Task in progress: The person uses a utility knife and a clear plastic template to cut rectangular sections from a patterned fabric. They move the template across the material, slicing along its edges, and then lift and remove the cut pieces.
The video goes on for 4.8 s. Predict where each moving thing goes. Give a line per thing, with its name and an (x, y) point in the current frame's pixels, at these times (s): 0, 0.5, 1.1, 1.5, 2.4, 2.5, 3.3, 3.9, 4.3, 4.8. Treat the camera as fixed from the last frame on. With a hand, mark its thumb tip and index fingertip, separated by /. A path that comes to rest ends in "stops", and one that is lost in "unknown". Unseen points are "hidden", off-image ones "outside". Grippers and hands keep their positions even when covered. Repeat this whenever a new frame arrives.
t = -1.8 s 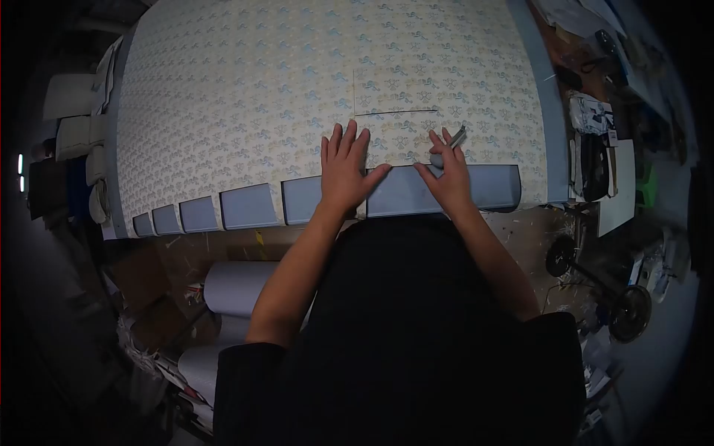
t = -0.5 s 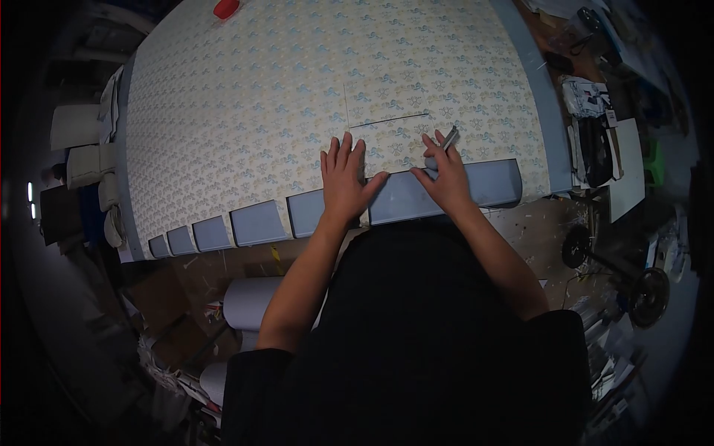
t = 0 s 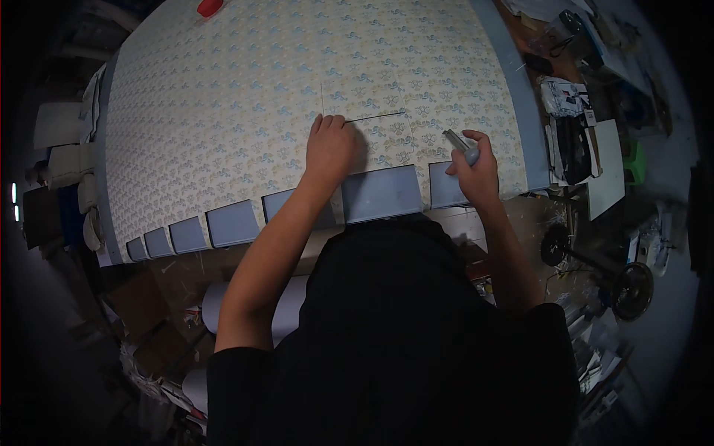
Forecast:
grey utility knife: (461, 146) (426, 164) (421, 163) (420, 167) (424, 152) (424, 152) (430, 150) (428, 161) (424, 160) (426, 152)
left hand: (355, 139)/(347, 125) (390, 153)/(375, 109) (391, 151)/(374, 97) (382, 142)/(373, 95) (387, 156)/(374, 100) (387, 156)/(374, 100) (387, 154)/(375, 97) (398, 137)/(372, 85) (398, 139)/(374, 77) (397, 139)/(378, 77)
right hand: (454, 149)/(461, 143) (419, 168)/(425, 161) (416, 168)/(422, 162) (415, 167)/(419, 162) (425, 156)/(426, 149) (426, 155)/(425, 148) (424, 156)/(422, 149) (420, 159)/(430, 157) (418, 160)/(430, 158) (419, 151)/(430, 150)

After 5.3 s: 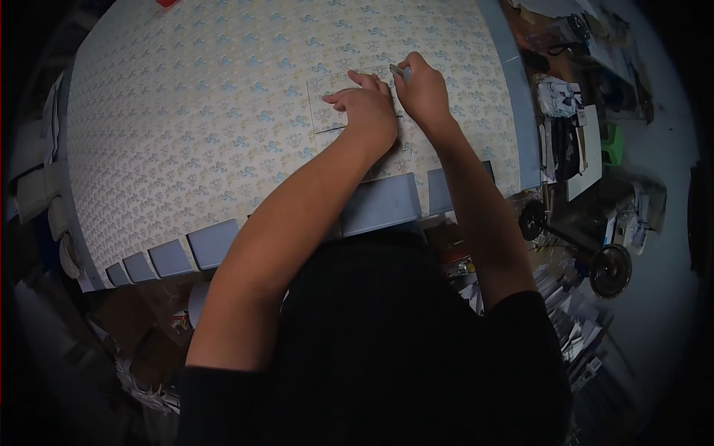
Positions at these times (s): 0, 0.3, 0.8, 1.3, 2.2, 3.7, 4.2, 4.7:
grey utility knife: (399, 71) (399, 69) (405, 57) (318, 66) (320, 70) (368, 188) (344, 184) (348, 169)
left hand: (374, 119)/(371, 74) (375, 120)/(368, 80) (383, 135)/(355, 85) (388, 146)/(355, 86) (390, 147)/(355, 85) (337, 159)/(346, 105) (341, 145)/(345, 109) (328, 137)/(342, 109)
right hand: (394, 75)/(403, 67) (392, 72)/(402, 67) (404, 65)/(404, 54) (320, 76)/(316, 64) (320, 77)/(317, 67) (376, 190)/(371, 185) (339, 190)/(336, 176) (351, 175)/(347, 167)

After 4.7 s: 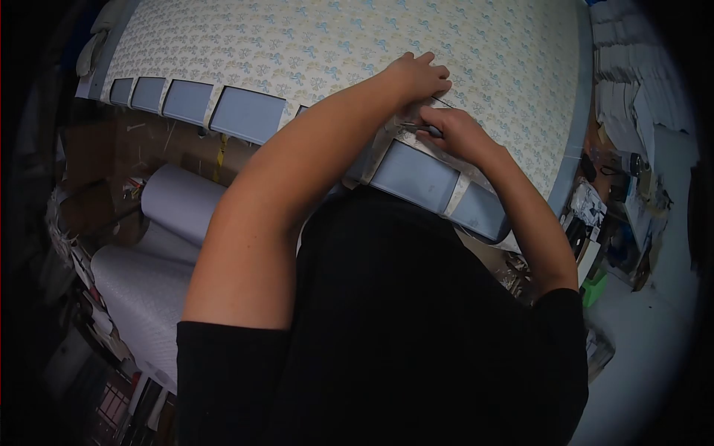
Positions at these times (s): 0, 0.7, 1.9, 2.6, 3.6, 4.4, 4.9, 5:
grey utility knife: (423, 128) (417, 123) (421, 120) (407, 128) (405, 135) (403, 135) (405, 115) (405, 114)
clear plastic template: (440, 101) (432, 101) (425, 104) (426, 102) (451, 109) stops
left hand: (417, 98)/(442, 88) (427, 92)/(445, 85) (420, 97)/(445, 83) (417, 96)/(445, 84) (410, 114)/(448, 91) (423, 110)/(449, 102) (413, 108)/(449, 99) (426, 101)/(439, 103)
right hand: (421, 135)/(424, 126) (422, 123)/(414, 124) (423, 120)/(421, 118) (418, 121)/(409, 127) (399, 137)/(409, 133) (398, 134)/(410, 133) (397, 111)/(409, 115) (399, 110)/(410, 114)

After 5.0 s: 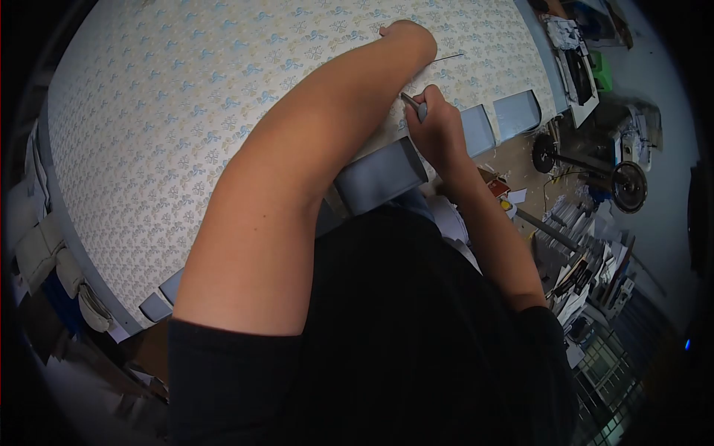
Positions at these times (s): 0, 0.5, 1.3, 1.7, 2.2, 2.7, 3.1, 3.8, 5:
grey utility knife: (415, 105) (395, 65) (406, 61) (459, 70) (415, 110) (418, 108) (394, 116) (398, 120) (399, 119)
clear plastic template: (430, 61) (426, 64) (426, 62) (369, 60) (329, 76) (348, 94) (340, 94) stops
left hand: (406, 74)/(412, 63) (391, 53)/(397, 38) (390, 41)/(379, 22) (317, 72)/(302, 56) (333, 132)/(297, 107) (345, 148)/(321, 119) (350, 162)/(319, 136) stops
right hand: (407, 105)/(419, 101) (389, 70)/(402, 62) (397, 62)/(407, 56) (450, 71)/(455, 59) (412, 121)/(405, 105) (408, 125)/(408, 106) (385, 146)/(389, 120) stops

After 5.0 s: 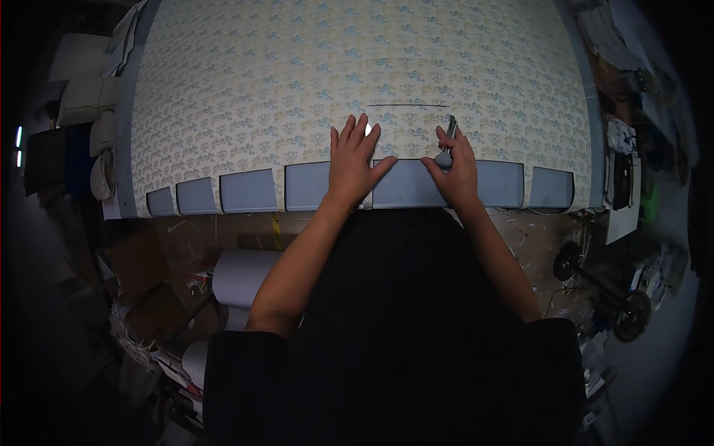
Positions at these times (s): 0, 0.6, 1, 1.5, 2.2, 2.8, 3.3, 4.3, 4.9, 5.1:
grey utility knife: (448, 142) (447, 142) (447, 140) (447, 141) (446, 140) (446, 140) (447, 140) (483, 156) (468, 155) (464, 157)
right hand: (426, 160)/(441, 142) (427, 158)/(440, 140) (429, 157)/(438, 142) (425, 159)/(438, 137) (425, 158)/(438, 134) (426, 158)/(439, 141) (426, 158)/(438, 138) (476, 154)/(485, 149) (461, 159)/(468, 152) (459, 161)/(465, 155)

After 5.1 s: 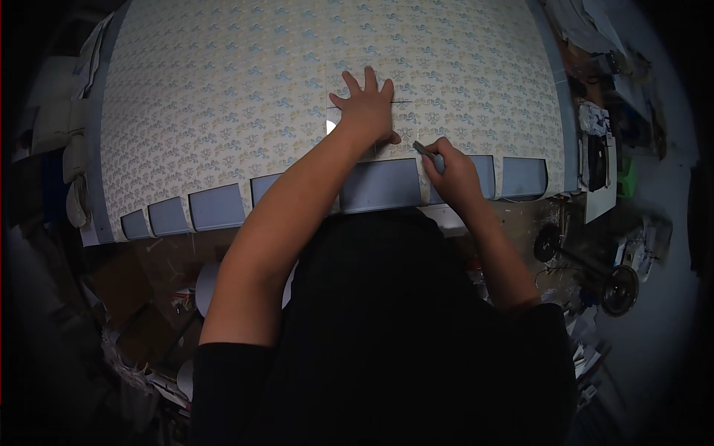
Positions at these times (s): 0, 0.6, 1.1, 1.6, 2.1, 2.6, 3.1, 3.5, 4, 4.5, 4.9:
grey utility knife: (430, 155) (424, 155) (427, 157) (430, 146) (429, 145) (439, 144) (434, 154) (428, 154) (432, 143) (412, 59) (414, 59)
left hand: (395, 142)/(386, 83) (396, 141)/(387, 82) (395, 141)/(387, 83) (390, 141)/(388, 85) (393, 141)/(388, 86) (394, 140)/(388, 84) (401, 129)/(387, 72) (401, 127)/(385, 72) (401, 128)/(388, 67) (401, 125)/(387, 67) (399, 125)/(382, 68)
right hand: (425, 159)/(431, 152) (420, 158)/(428, 152) (422, 160)/(424, 152) (437, 152)/(434, 143) (430, 147)/(432, 143) (435, 151)/(434, 142) (426, 153)/(436, 151) (421, 152)/(432, 152) (423, 142)/(434, 140) (406, 60)/(416, 53) (407, 61)/(416, 55)

